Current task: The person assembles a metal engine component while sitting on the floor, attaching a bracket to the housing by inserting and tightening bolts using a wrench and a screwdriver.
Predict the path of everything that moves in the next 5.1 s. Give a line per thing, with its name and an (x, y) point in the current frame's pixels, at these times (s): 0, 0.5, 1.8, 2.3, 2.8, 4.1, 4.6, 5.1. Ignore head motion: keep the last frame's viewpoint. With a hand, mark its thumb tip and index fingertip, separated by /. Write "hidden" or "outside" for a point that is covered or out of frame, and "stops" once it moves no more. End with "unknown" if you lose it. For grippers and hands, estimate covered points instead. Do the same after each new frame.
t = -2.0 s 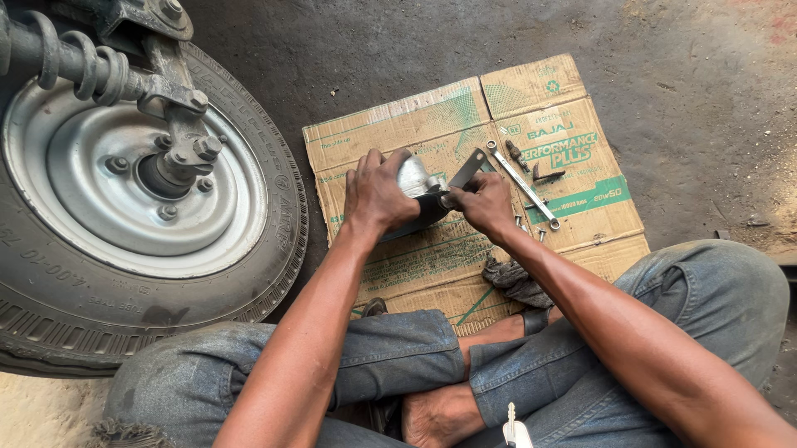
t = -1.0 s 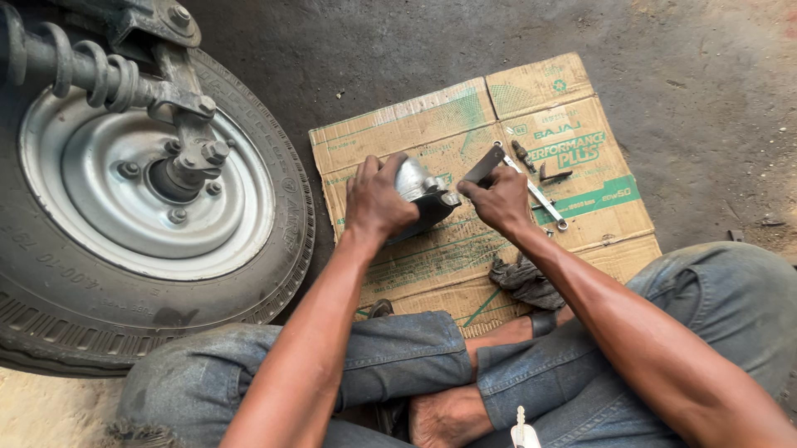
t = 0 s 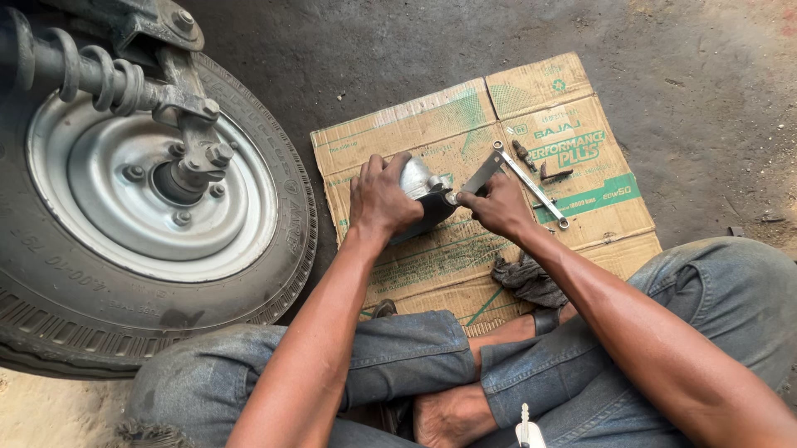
silver metal engine housing: (423, 194) (422, 194) (422, 198) (446, 193) (430, 181) (427, 245) (434, 227) (442, 223)
flat dark metal bracket strip: (482, 173) (482, 171) (482, 171) (517, 150) (495, 154) (482, 151) (495, 151) (495, 149)
left hand: (419, 198)/(406, 159) (412, 197)/(406, 157) (408, 205)/(406, 162) (426, 232)/(424, 166) (441, 223)/(427, 164) (441, 235)/(450, 191) (442, 191)/(435, 179) (441, 157)/(420, 201)
right hand: (463, 195)/(468, 201) (465, 193)/(472, 199) (448, 188)/(451, 197) (485, 167)/(484, 173) (467, 159)/(461, 177) (464, 164)/(446, 181) (473, 162)/(475, 169) (476, 158)/(479, 167)

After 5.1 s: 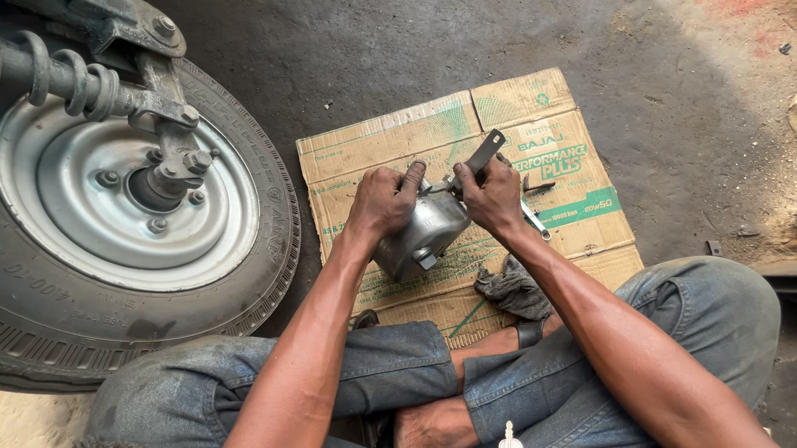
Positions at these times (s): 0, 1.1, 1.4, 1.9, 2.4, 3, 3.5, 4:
silver metal engine housing: (425, 231) (434, 234) (431, 236) (445, 235) (455, 235) (439, 235) stops
flat dark metal bracket strip: (479, 158) (528, 127) (508, 137) (489, 167) (500, 168) (495, 184) (494, 183) (515, 159)
left hand: (424, 166)/(403, 209) (442, 183)/(425, 215) (439, 182)/(428, 208) (463, 182)/(449, 205) (469, 183)/(438, 216) (465, 190)/(444, 197) (458, 181)/(441, 193) (449, 189)/(435, 197)
right hand: (460, 167)/(464, 176) (505, 136)/(500, 151) (487, 147)/(483, 159) (474, 178)/(477, 184) (486, 169)/(484, 165) (481, 191)/(487, 197) (487, 183)/(489, 193) (503, 163)/(501, 176)

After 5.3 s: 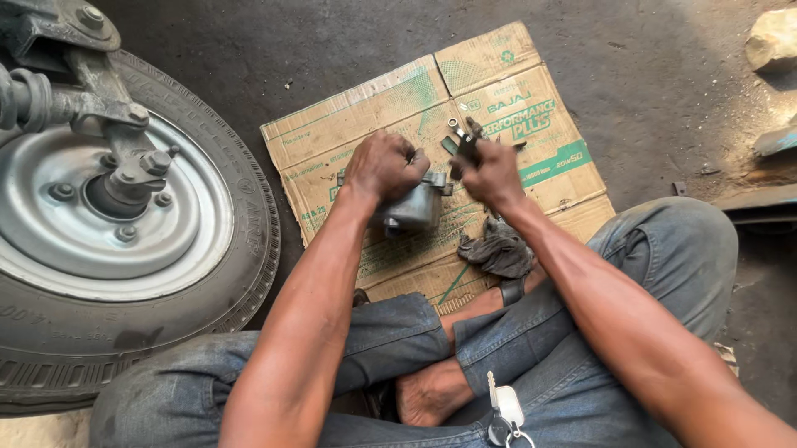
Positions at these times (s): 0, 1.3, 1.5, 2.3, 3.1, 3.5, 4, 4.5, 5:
silver metal engine housing: (412, 205) (410, 203) (412, 207) (413, 207) (412, 205) (416, 200) (368, 205) (393, 208) (391, 207)
flat dark metal bracket strip: (466, 151) (470, 137) (486, 134) (495, 133) (480, 141) (468, 160) (478, 129) (472, 147) (440, 153)
left hand: (417, 159)/(411, 170) (415, 155)/(403, 175) (424, 154)/(410, 172) (421, 158)/(408, 173) (421, 156)/(409, 165) (420, 151)/(408, 172) (454, 155)/(418, 188) (392, 149)/(376, 183) (385, 142)/(364, 182)
right hand: (457, 158)/(459, 161) (466, 134)/(463, 146) (477, 135)/(473, 140) (485, 137)/(484, 144) (470, 144)/(468, 148) (457, 164)/(462, 161) (465, 134)/(460, 130) (480, 106)/(456, 107) (442, 77)/(460, 107)

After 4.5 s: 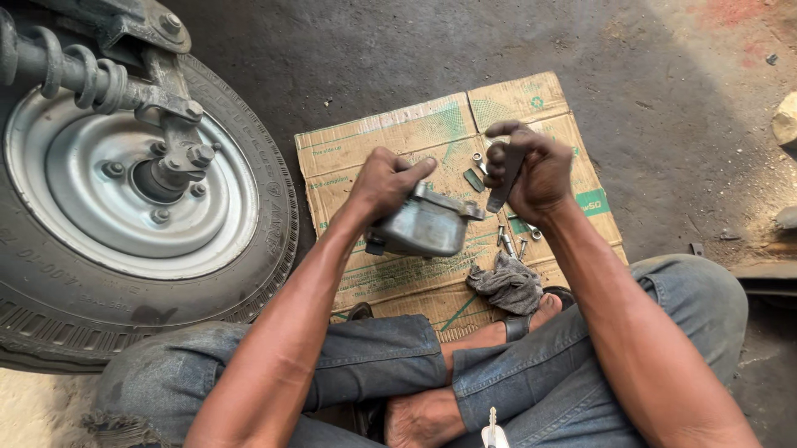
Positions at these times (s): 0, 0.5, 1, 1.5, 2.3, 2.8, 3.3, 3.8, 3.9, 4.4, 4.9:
silver metal engine housing: (422, 224) (421, 222) (425, 226) (429, 226) (450, 216) stops
flat dark metal bracket strip: (507, 174) (475, 177) (479, 178) (481, 176) (479, 175) (473, 179) (479, 174) (478, 176) (499, 150) (486, 176) (480, 177)
left hand: (429, 168)/(409, 198) (423, 161)/(399, 196) (428, 165)/(403, 202) (428, 167)/(409, 205) (431, 161)/(423, 206) stops
right hand: (519, 137)/(496, 136) (485, 107)/(499, 135) (492, 114)/(502, 144) (501, 120)/(485, 158) (531, 113)/(516, 132) (512, 114)/(510, 144) (530, 110)/(520, 139) (523, 112)/(509, 138) (536, 107)/(526, 137) (530, 113)/(519, 145) (522, 109)/(516, 144)

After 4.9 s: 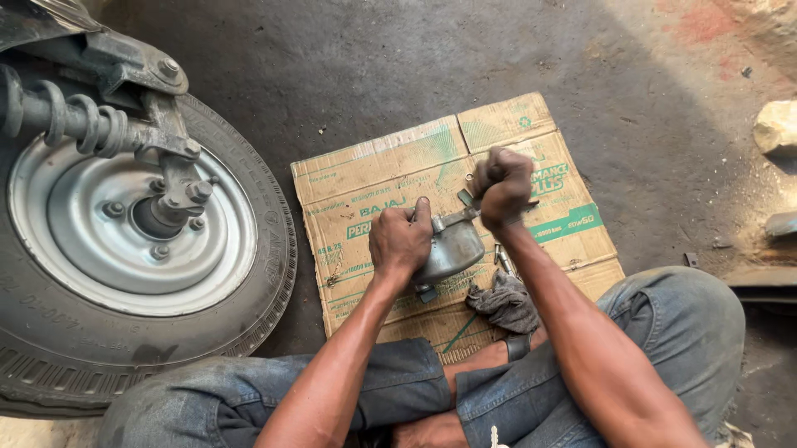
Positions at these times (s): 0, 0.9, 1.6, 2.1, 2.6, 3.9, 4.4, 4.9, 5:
silver metal engine housing: (450, 249) (447, 250) (451, 265) (446, 254) (442, 257) (439, 264) stops
flat dark metal bracket strip: (472, 210) (491, 185) (474, 194) (482, 177) (470, 179) (457, 196) (486, 183) stops
left hand: (425, 199)/(422, 237) (421, 200)/(419, 246) (469, 276)/(450, 190) (465, 256)/(448, 189) (463, 255)/(445, 190) (466, 263)/(448, 191) stops
right hand: (508, 145)/(505, 178) (535, 133)/(527, 164) (494, 151)/(461, 156) (464, 189)/(462, 180) (447, 192)/(447, 187) (446, 205)/(443, 198) (462, 194)/(461, 196) (457, 194)/(458, 198) (455, 196)/(457, 197)

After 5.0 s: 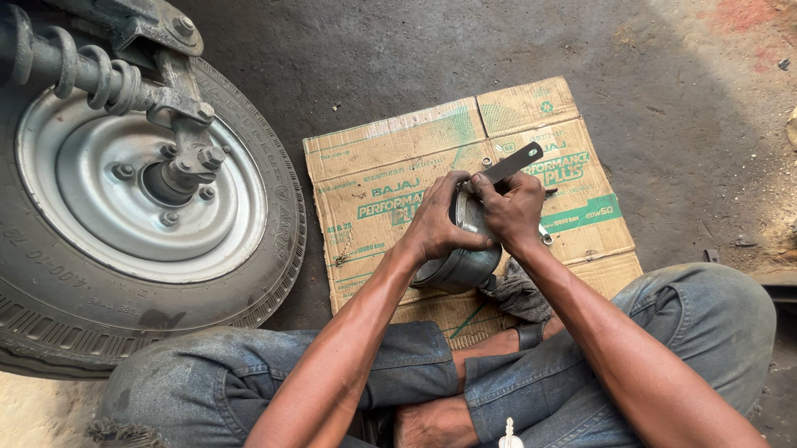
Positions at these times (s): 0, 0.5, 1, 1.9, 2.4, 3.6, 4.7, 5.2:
silver metal engine housing: (461, 249) (460, 250) (459, 248) (462, 251) (461, 250) (465, 248) (465, 241) (459, 225)
flat dark metal bracket strip: (509, 165) (510, 170) (507, 168) (500, 169) (499, 169) (490, 178) (512, 154) (516, 156)
left hand: (484, 245)/(470, 177) (482, 243)/(469, 179) (483, 241)/(472, 181) (485, 243)/(469, 179) (485, 244)/(464, 175) (489, 237)/(468, 172) (491, 240)/(470, 173) (475, 251)/(449, 153)
right hand: (478, 177)/(479, 179) (476, 180)/(475, 178) (472, 178)/(476, 177) (469, 180)/(471, 187) (474, 176)/(475, 176) (470, 184)/(472, 180) (483, 157)/(484, 160) (486, 161)/(483, 169)

